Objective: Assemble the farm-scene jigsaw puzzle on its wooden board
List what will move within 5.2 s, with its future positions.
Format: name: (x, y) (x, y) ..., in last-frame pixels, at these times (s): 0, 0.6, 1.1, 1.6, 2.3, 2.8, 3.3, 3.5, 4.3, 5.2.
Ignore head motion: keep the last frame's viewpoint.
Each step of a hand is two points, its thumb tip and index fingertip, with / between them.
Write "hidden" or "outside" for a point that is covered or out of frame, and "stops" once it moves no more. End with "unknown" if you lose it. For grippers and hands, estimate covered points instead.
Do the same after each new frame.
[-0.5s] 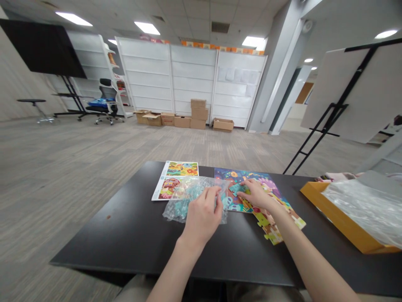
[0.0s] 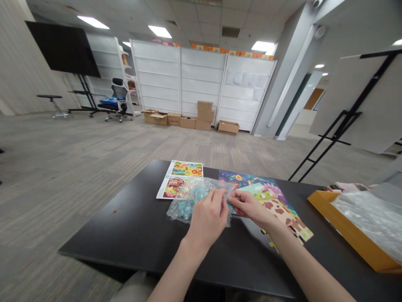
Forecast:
right hand: (228, 198)/(231, 205) (261, 219)/(264, 215) (267, 219)/(269, 222) (268, 220)/(261, 212) (273, 209)/(273, 215) (216, 199)/(216, 203) (229, 207)/(224, 204) (261, 212)/(263, 210) (272, 215)/(271, 212) (284, 208)/(282, 212)

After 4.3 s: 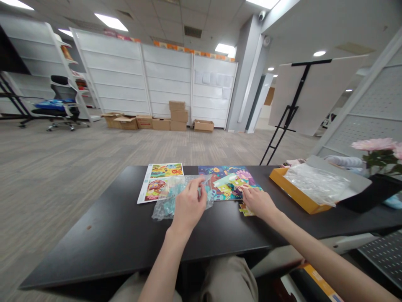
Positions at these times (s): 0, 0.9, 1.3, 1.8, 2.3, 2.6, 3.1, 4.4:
teal-backed cow puzzle section: (242, 190) (246, 189) (251, 195) (245, 199) (248, 200) (240, 197) hidden hidden
teal-backed puzzle section: hidden hidden hidden hidden hidden hidden (251, 190) (245, 181)
right hand: (244, 194)/(244, 193) (252, 187)/(251, 190) (248, 190)/(251, 193) (248, 198)/(247, 199) (244, 194)/(248, 197) (236, 192)/(241, 197) (189, 185)/(188, 190) (251, 175)/(252, 180)

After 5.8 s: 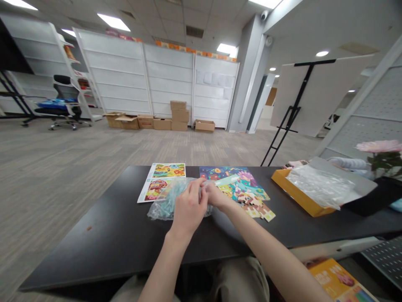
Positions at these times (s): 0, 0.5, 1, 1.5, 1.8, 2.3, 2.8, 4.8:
teal-backed puzzle corner section: (267, 213) (267, 213) (262, 205) (261, 197) (270, 199) (211, 203) hidden hidden
right hand: (194, 197)/(197, 195) (227, 201)/(225, 201) (257, 207)/(261, 208) (269, 199)/(268, 201) (272, 196)/(271, 194) (205, 194)/(206, 197) unknown

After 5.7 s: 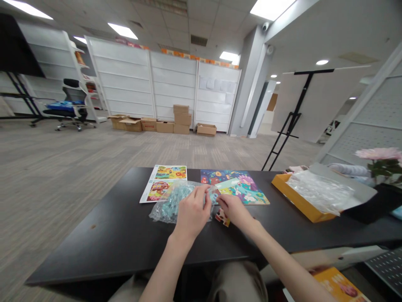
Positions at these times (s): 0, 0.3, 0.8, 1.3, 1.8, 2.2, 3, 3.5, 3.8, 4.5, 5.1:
clear plastic bag of puzzle pieces: (176, 203) (174, 202) (184, 201) (175, 204) stops
green and yellow puzzle section: (227, 187) (227, 187) (227, 187) (227, 187) (227, 187) (224, 188) (232, 188) (217, 207) hidden hidden hidden
pale green puzzle section: hidden hidden hidden hidden hidden hidden hidden hidden (227, 190) (230, 200) (230, 199)
left hand: (207, 195)/(210, 188) (204, 194)/(208, 187) (195, 187)/(194, 181) (205, 198)/(209, 190) (203, 197)/(206, 189) (205, 196)/(208, 189) (204, 196)/(207, 188) (208, 196)/(211, 189) (206, 195)/(210, 188) (204, 194)/(207, 187) (202, 194)/(205, 187)
right hand: (220, 198)/(220, 206) (215, 209)/(218, 210) (228, 215)/(227, 217) (203, 201)/(207, 211) (223, 193)/(224, 195) (218, 189)/(224, 186) (236, 180)/(240, 187) (212, 198)/(220, 204) (196, 197)/(196, 201) (229, 208)/(227, 198) (231, 204)/(228, 199)

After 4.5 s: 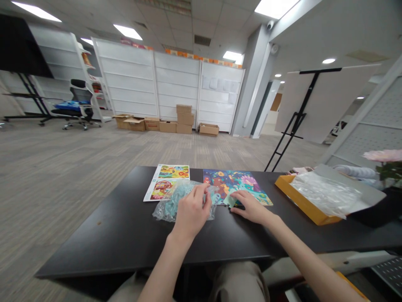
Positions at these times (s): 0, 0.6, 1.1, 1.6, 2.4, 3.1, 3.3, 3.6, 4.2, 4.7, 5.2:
clear plastic bag of puzzle pieces: (177, 203) (177, 203) (176, 204) (172, 203) (171, 202) (178, 204) (185, 206) (192, 206) (200, 194) (197, 182) hidden
puzzle reference picture sheet: (168, 180) (168, 180) (168, 180) (168, 180) (168, 180) (168, 180) (168, 180) (168, 180) (168, 180) (168, 180) (182, 193)
left hand: (206, 194)/(209, 187) (205, 194)/(208, 187) (204, 195)/(207, 187) (206, 195)/(209, 188) (208, 195)/(212, 188) (205, 195)/(207, 188) (200, 196)/(202, 189) (189, 220)/(187, 205) (177, 208)/(187, 196) (172, 189)/(174, 180) unknown
right hand: (231, 209)/(229, 198) (233, 205)/(230, 199) (238, 206)/(232, 205) (230, 191)/(237, 197) unknown

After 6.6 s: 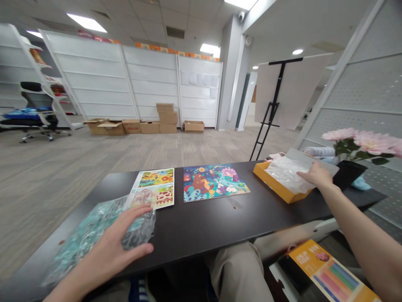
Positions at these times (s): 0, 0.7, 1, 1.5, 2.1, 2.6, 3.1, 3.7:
clear plastic bag of puzzle pieces: (102, 232) (90, 233) stops
empty clear plastic bag: (289, 173) (249, 151) (183, 168) (151, 194) (144, 197) (140, 193) (143, 191) (144, 189)
left hand: (149, 240)/(148, 211) (192, 201)/(191, 191) (186, 190)/(172, 177) (130, 197)/(125, 188) (169, 211)/(171, 191) (149, 213)/(158, 193) (166, 196)/(166, 191) (161, 195)/(164, 192)
right hand: (295, 171)/(307, 164) (268, 146)/(270, 151) (204, 159)/(207, 166) (190, 204)/(188, 188) (191, 198)/(192, 193) (194, 190)/(191, 191) (193, 187)/(195, 191) (189, 192)/(188, 193)

